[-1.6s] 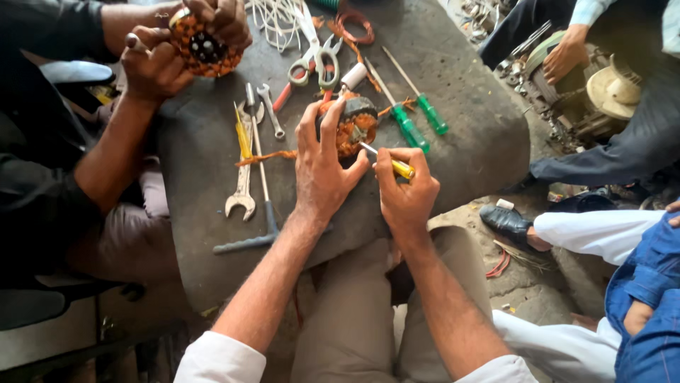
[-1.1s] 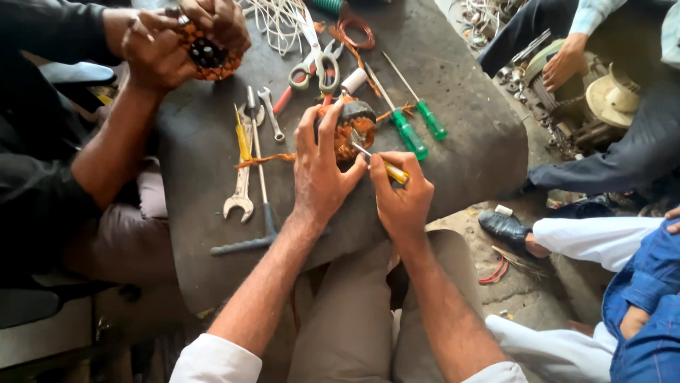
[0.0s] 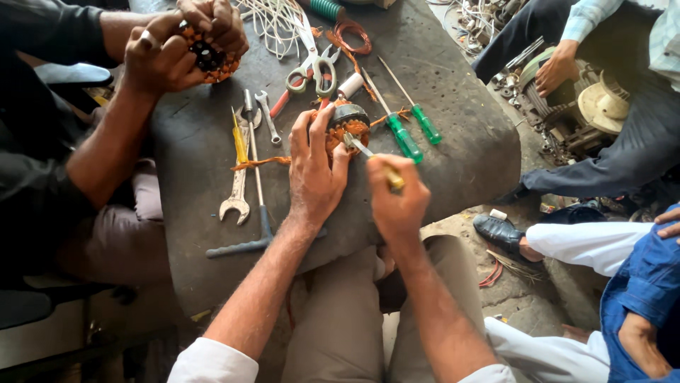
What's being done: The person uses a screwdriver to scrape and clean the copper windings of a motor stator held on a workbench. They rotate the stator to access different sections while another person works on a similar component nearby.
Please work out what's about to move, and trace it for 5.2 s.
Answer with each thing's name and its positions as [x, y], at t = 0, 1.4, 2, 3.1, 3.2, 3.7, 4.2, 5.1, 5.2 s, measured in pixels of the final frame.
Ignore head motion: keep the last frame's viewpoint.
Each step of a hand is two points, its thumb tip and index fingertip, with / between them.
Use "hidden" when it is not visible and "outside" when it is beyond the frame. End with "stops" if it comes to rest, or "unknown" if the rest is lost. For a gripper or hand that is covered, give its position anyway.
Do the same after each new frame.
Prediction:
left hand: [339, 146]/[326, 105] [337, 149]/[324, 105] [352, 158]/[324, 106] [352, 155]/[324, 104] [351, 154]/[323, 103] [351, 154]/[323, 101] [351, 154]/[325, 105] [338, 145]/[322, 104] [337, 146]/[322, 104]
right hand: [373, 160]/[381, 155] [380, 159]/[384, 158] [377, 159]/[380, 161] [374, 157]/[378, 160] [372, 155]/[377, 160] [373, 155]/[379, 153] [361, 164]/[367, 154] [377, 155]/[380, 150] [377, 154]/[380, 151]

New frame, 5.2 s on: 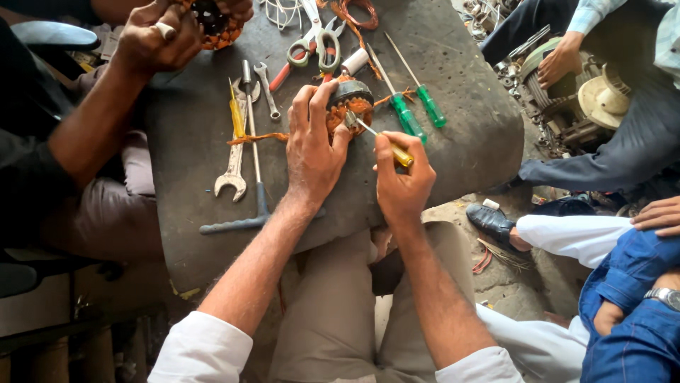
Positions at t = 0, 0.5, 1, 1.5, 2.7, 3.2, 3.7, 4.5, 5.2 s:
yellow-handled screwdriver: [393, 148] [396, 151] [395, 152] [389, 152] [394, 157] [380, 149] [377, 149] [393, 156] [394, 155]
left hand: [340, 127]/[329, 81] [352, 134]/[330, 81] stops
right hand: [382, 138]/[385, 135] [385, 137]/[387, 139] [383, 139]/[386, 142] [378, 138]/[382, 139] [382, 139]/[384, 147] [369, 142]/[376, 134] [365, 145]/[372, 136] [384, 138]/[387, 145] [385, 138]/[387, 144]

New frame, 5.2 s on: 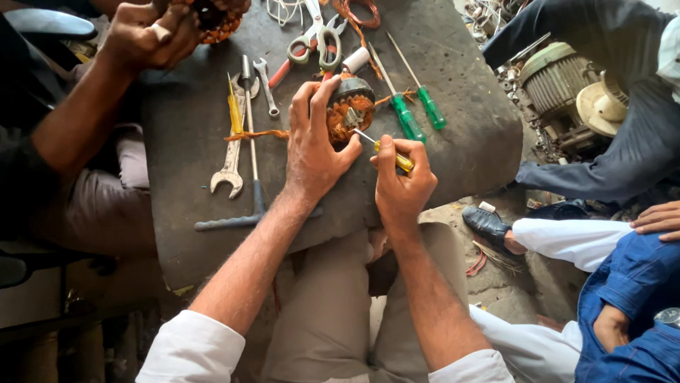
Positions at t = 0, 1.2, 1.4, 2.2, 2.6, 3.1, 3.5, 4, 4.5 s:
left hand: [354, 138]/[331, 77] [352, 138]/[331, 78] [352, 139]/[329, 79] [353, 139]/[330, 79] [355, 136]/[332, 76] [355, 138]/[334, 76] [356, 137]/[333, 77] [353, 122]/[333, 76] [345, 124]/[332, 77]
right hand: [385, 140]/[388, 146] [384, 140]/[385, 150] [383, 140]/[384, 149] [379, 138]/[382, 140] [380, 138]/[382, 137] [384, 138]/[385, 137] [379, 139]/[380, 134] [389, 138]/[388, 139] [395, 139]/[392, 145]

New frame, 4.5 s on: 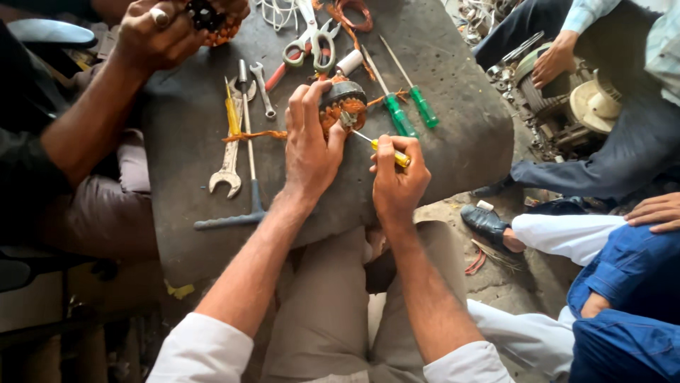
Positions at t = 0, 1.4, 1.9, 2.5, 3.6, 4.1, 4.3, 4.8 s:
yellow-handled screwdriver: [392, 153] [388, 149] [378, 149] [375, 154] [375, 150] [377, 153] [386, 153] [385, 150]
left hand: [337, 124]/[323, 79] [352, 135]/[320, 77] [352, 136]/[318, 77] [353, 139]/[322, 76] [347, 136]/[322, 77] stops
right hand: [385, 138]/[383, 144] [381, 133]/[380, 137] [372, 139]/[377, 127] [367, 140]/[369, 127] [371, 141]/[379, 128] [373, 142]/[379, 132] [379, 139]/[387, 129] [377, 135]/[384, 127]

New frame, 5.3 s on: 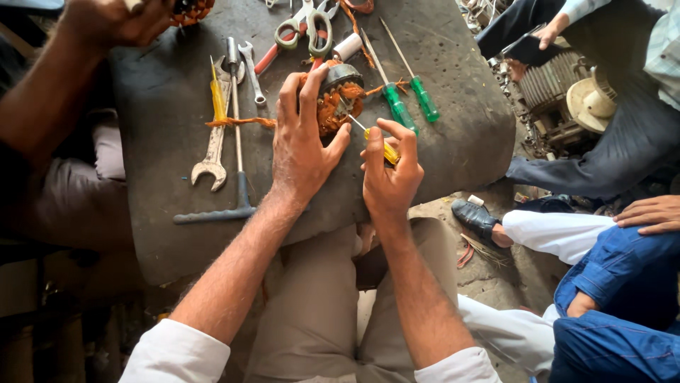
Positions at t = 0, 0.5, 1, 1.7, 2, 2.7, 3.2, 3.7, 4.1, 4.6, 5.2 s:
yellow-handled screwdriver: [382, 147] [380, 148] [364, 145] [385, 150] [383, 150] [373, 144] [365, 139] [365, 138] [369, 138] [380, 148] [370, 147]
left hand: [346, 128]/[318, 66] [346, 129]/[319, 68] [344, 130]/[318, 65] [344, 127]/[317, 64] [345, 128]/[318, 64] [345, 128]/[316, 64] [344, 127]/[315, 63] [342, 126]/[315, 63] [342, 128]/[313, 65] [336, 115]/[314, 65] [334, 115]/[315, 65]
right hand: [373, 132]/[381, 122] [369, 134]/[377, 124] [354, 138]/[361, 127] [381, 132]/[376, 138] [379, 132]/[375, 138] [367, 133]/[366, 131] [358, 135]/[364, 120] [360, 134]/[365, 120] [363, 135]/[366, 122] [377, 138]/[377, 132] [364, 137]/[367, 132]

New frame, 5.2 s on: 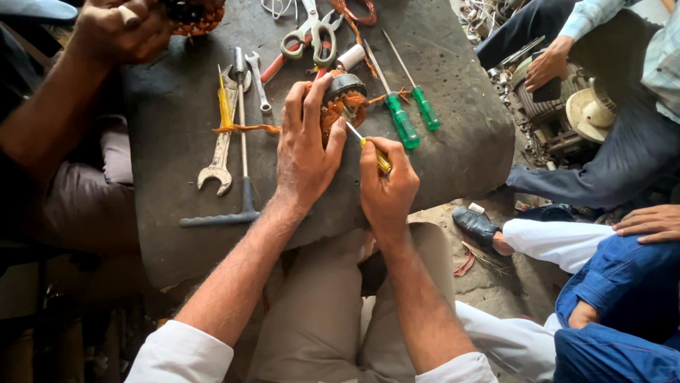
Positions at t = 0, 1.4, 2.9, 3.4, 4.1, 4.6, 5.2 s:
yellow-handled screwdriver: [374, 154] [385, 155] [385, 154] [384, 153] [380, 152] [373, 150] [389, 152]
right hand: [369, 145]/[371, 140] [380, 144]/[380, 142] [381, 142]/[380, 142] [380, 143]/[379, 143] [374, 141]/[376, 139] [366, 143]/[368, 137] [382, 139]/[378, 139]

